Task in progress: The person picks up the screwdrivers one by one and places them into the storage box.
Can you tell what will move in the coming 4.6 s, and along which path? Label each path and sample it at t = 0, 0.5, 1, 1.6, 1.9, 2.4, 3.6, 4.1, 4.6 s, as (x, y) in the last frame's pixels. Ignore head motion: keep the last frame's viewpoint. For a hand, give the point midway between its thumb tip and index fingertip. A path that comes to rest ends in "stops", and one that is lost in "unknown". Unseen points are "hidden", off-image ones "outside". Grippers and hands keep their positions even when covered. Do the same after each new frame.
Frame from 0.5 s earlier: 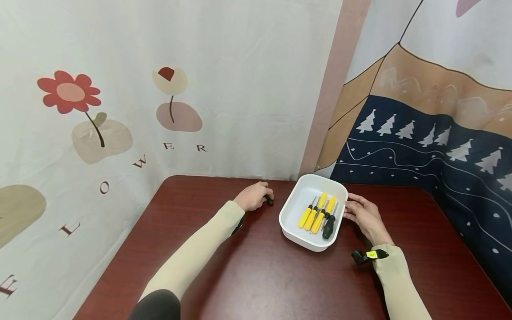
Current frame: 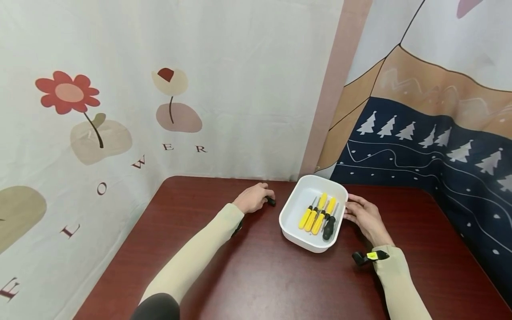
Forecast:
black-handled screwdriver: (269, 200) (270, 195) (274, 188) (280, 184) (283, 182) (289, 184) (308, 186) (312, 186) (314, 189)
left hand: (263, 201) (264, 196) (268, 190) (275, 186) (277, 185) (285, 185) (302, 188) (305, 190) (307, 193)

